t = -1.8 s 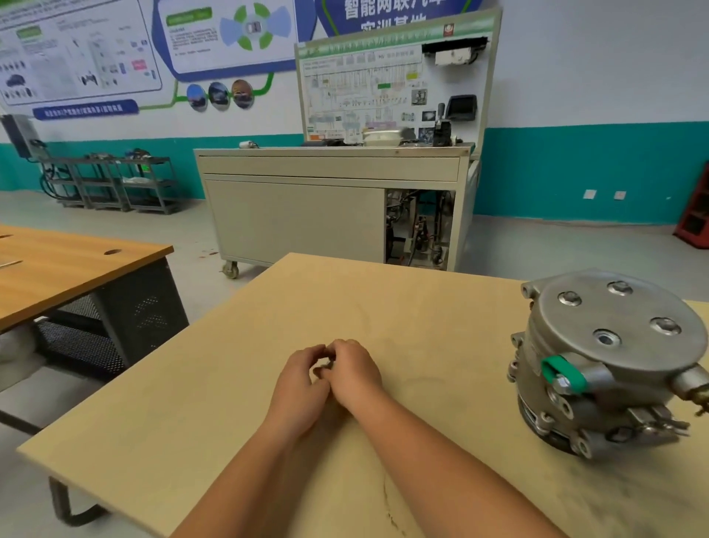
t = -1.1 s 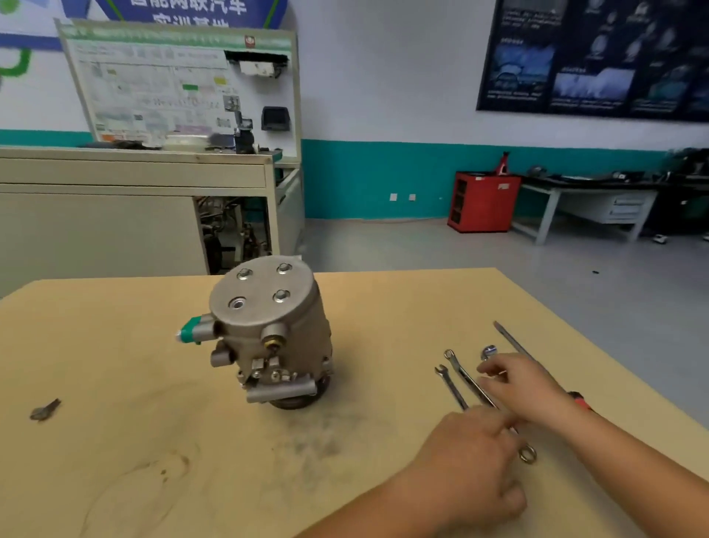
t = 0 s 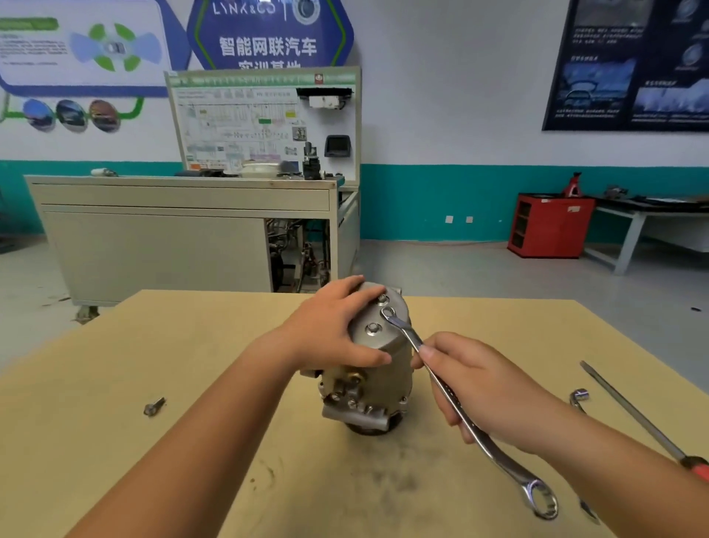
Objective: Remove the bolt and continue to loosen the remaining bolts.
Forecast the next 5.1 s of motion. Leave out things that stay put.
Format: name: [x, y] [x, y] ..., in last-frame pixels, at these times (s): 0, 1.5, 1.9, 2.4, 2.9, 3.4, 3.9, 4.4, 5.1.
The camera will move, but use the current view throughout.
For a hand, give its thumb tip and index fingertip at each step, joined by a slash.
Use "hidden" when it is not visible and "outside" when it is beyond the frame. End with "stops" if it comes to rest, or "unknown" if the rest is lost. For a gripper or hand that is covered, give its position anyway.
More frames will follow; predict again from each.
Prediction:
silver double-ended ring wrench: [460, 410] [515, 396] [482, 302] [518, 272] [446, 394] [429, 405] [476, 283] [427, 401] [439, 408]
gray metal compressor: [366, 355] [385, 359] [378, 358] stops
silver hex bolt: [373, 328] [411, 328] [401, 330] stops
left hand: [391, 360]/[384, 281] [431, 347]/[405, 284] [416, 354]/[403, 284] [411, 355]/[393, 280] [422, 349]/[394, 284] [414, 350]/[393, 284] [419, 356]/[395, 283] [412, 350]/[390, 282] [412, 349]/[394, 283]
right hand: [418, 343]/[411, 369] [475, 374]/[466, 378] [475, 297]/[458, 296] [462, 238]/[489, 276] [416, 334]/[406, 356] [397, 340]/[393, 362] [449, 287]/[441, 297] [407, 331]/[397, 350] [399, 335]/[392, 357]

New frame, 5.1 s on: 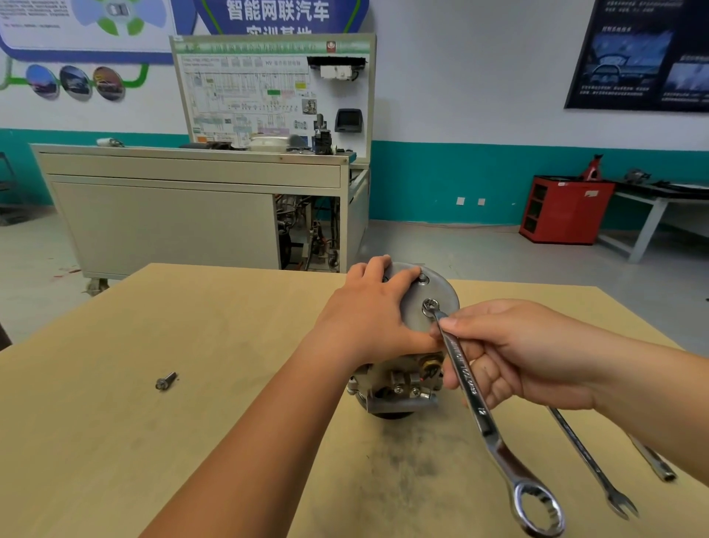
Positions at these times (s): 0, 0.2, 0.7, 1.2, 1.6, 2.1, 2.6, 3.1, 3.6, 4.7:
silver double-ended ring wrench: [474, 397] [483, 394] [529, 376] [544, 357] [498, 263] [527, 268] [436, 385] [438, 385] [491, 401] [422, 411]
left hand: [441, 333]/[420, 262] [441, 334]/[418, 260] [453, 338]/[418, 261] [443, 338]/[416, 260] [442, 338]/[417, 260] [445, 338]/[421, 260] [433, 331]/[420, 260] [426, 325]/[422, 259] [439, 338]/[418, 260] [442, 336]/[421, 260]
right hand: [431, 318]/[423, 341] [433, 315]/[426, 339] [447, 310]/[439, 341] [454, 318]/[474, 345] [470, 280]/[470, 287] [501, 252]/[498, 274] [429, 322]/[418, 343] [419, 314]/[410, 334] [443, 340]/[446, 373] [426, 360]/[403, 361]

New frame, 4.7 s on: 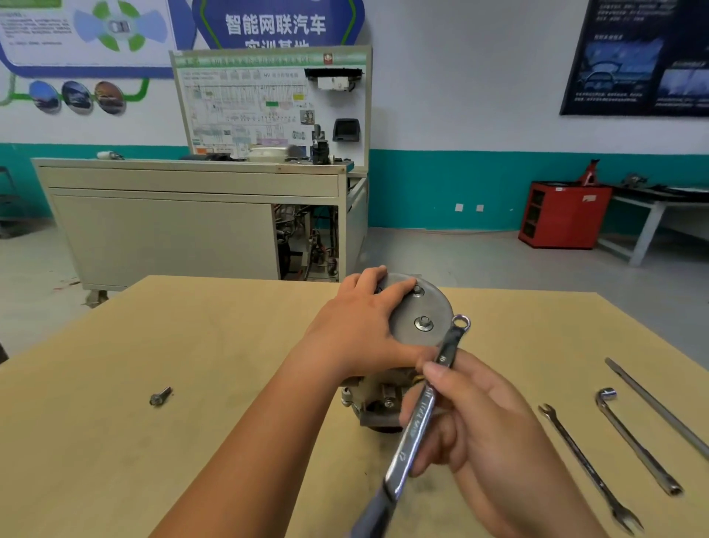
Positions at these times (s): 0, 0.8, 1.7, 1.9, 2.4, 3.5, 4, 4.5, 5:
silver double-ended ring wrench: [415, 430] [411, 404] [496, 276] [494, 245] [414, 391] [477, 420] [486, 273] [510, 342] [405, 410]
silver hex bolt: [423, 323] [426, 323] [424, 321] [418, 321] [418, 321] [420, 321] [438, 320] [423, 322] [424, 322]
left hand: [438, 348]/[416, 271] [413, 336]/[418, 271] [441, 351]/[416, 270] [434, 349]/[410, 270] [417, 337]/[412, 268] [432, 348]/[411, 269] [450, 352]/[423, 270] [437, 349]/[415, 269] [420, 339]/[417, 271]
right hand: [419, 376]/[395, 377] [408, 341]/[397, 358] [467, 289]/[460, 295] [475, 247]/[467, 256] [406, 336]/[396, 357] [425, 350]/[433, 388] [492, 273]/[477, 272] [464, 306]/[470, 355] [406, 339]/[393, 363]

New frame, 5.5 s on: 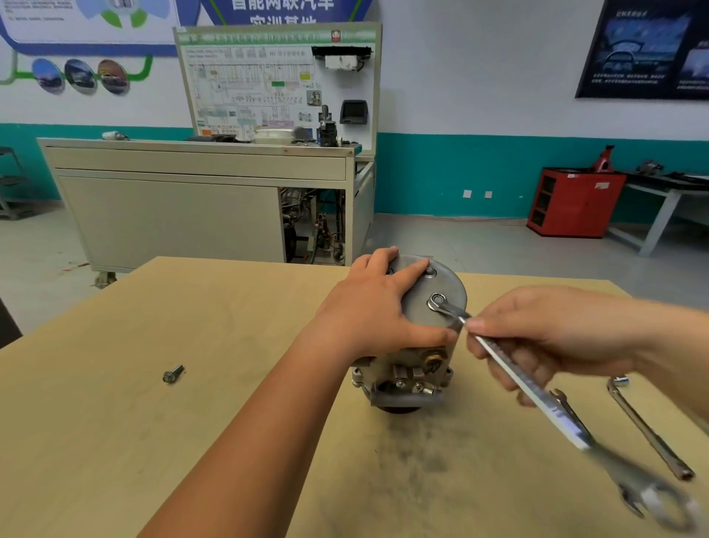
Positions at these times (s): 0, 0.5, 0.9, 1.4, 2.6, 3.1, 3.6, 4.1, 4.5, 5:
silver double-ended ring wrench: [532, 390] [516, 258] [505, 318] [444, 374] [527, 250] [485, 390] [522, 400] [527, 244] [473, 352] [468, 395]
right hand: [461, 328]/[474, 362] [489, 267]/[489, 281] [491, 281]/[477, 290] [446, 317]/[426, 333] [506, 255]/[504, 270] [440, 312]/[436, 337] [452, 325]/[450, 352] [516, 254]/[501, 258] [475, 294]/[451, 302] [439, 314]/[425, 333]

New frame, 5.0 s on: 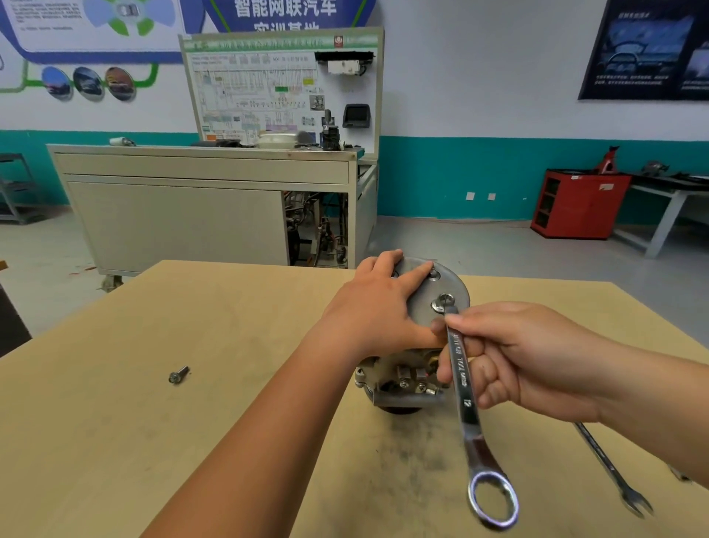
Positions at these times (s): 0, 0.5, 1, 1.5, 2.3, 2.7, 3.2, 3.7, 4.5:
silver double-ended ring wrench: [465, 394] [488, 395] [530, 281] [482, 348] [556, 365] [545, 274] [436, 389] [529, 388] [464, 366]
right hand: [437, 315]/[423, 334] [442, 314]/[429, 337] [491, 289]/[497, 298] [481, 283]/[472, 303] [469, 317]/[485, 350] [507, 256]/[501, 273] [436, 318]/[424, 334] [454, 321]/[467, 354] [457, 296]/[448, 315]

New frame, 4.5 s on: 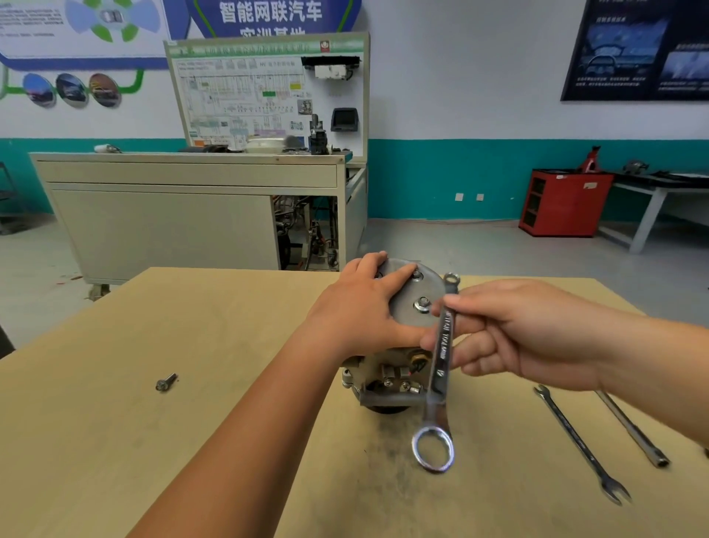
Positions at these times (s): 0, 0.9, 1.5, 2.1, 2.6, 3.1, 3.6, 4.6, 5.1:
silver double-ended ring wrench: [442, 364] [508, 385] [510, 233] [432, 386] [492, 258] [451, 373] [432, 393] [445, 373] [459, 390]
right hand: [434, 295]/[426, 315] [437, 322]/[452, 354] [481, 216]/[481, 237] [413, 311]/[409, 342] [460, 274]/[465, 282] [433, 292]/[423, 305] [405, 319]/[396, 343] [432, 292]/[426, 312] [419, 315]/[419, 342]

